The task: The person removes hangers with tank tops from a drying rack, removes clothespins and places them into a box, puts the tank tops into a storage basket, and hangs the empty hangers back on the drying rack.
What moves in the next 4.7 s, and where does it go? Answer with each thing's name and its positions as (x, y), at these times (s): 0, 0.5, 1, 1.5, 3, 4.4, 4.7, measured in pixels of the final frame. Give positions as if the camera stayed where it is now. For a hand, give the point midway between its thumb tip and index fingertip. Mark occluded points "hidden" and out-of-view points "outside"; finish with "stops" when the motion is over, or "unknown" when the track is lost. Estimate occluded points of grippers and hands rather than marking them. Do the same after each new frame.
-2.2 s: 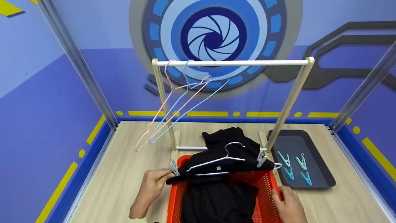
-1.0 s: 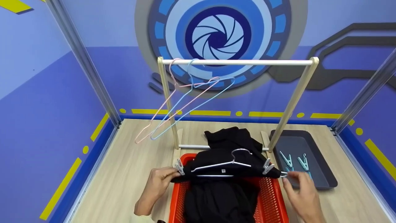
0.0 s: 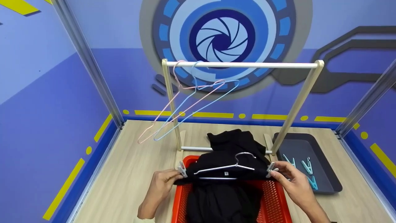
gray clothespin: (270, 170) (272, 171) (273, 172) (277, 170) (301, 146) (291, 148) (290, 148)
right hand: (273, 170) (274, 173) (276, 175) (281, 172) (301, 147) (293, 150) (293, 151)

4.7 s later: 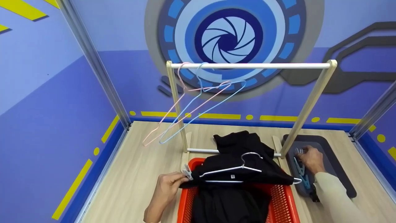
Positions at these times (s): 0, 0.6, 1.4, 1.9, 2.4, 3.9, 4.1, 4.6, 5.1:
right hand: (303, 154) (302, 155) (303, 153) (295, 155) (279, 168) (194, 171) (191, 171) (187, 173) (187, 176)

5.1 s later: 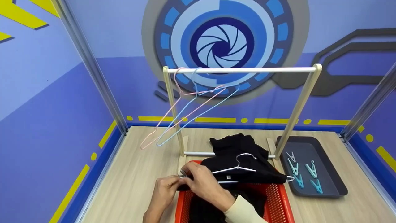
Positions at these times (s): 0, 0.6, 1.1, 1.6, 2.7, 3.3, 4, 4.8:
white wire hanger: (237, 172) (237, 172) (237, 171) (237, 171) (219, 173) (237, 170) stops
gray clothespin: (183, 175) (183, 174) (185, 171) (186, 165) (226, 170) (263, 161) (293, 147) (300, 145)
right hand: (184, 177) (187, 177) (186, 170) (186, 167) (225, 171) (263, 163) (293, 149) (303, 146)

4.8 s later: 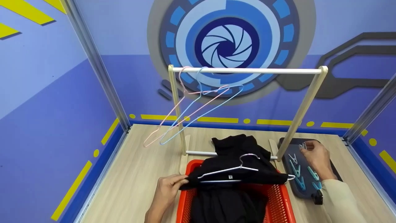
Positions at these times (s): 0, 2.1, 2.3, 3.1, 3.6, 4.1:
gray clothespin: (303, 147) hidden (307, 157) (308, 158) stops

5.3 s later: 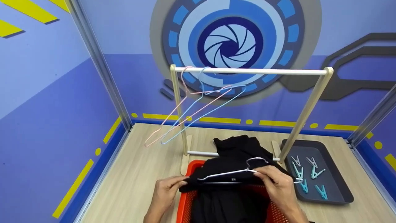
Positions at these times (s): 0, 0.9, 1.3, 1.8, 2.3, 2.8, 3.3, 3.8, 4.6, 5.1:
white wire hanger: (246, 174) (260, 173) (262, 171) (265, 169) (259, 174) (249, 179) (243, 183) (232, 179) (219, 167) (207, 155)
black tank top: (237, 163) (238, 164) (237, 163) (238, 162) (238, 165) (237, 166) (237, 167) (237, 167) (238, 173) (238, 173)
left hand: (190, 181) (186, 178) (185, 177) (190, 178) (189, 179) (201, 182) (200, 185) (190, 183) (176, 183) (178, 185)
right hand: (257, 175) (271, 176) (273, 176) (275, 173) (270, 176) (257, 180) (254, 183) (270, 180) (300, 174) (278, 183)

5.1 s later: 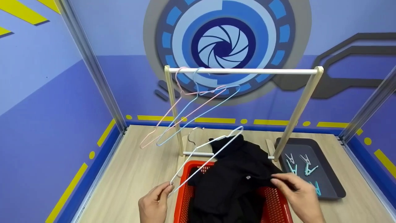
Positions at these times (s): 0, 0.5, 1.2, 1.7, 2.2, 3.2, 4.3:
white wire hanger: (203, 155) (195, 154) stops
right hand: (273, 180) (251, 201) (248, 162) (242, 164) (246, 155) (231, 194) (238, 163)

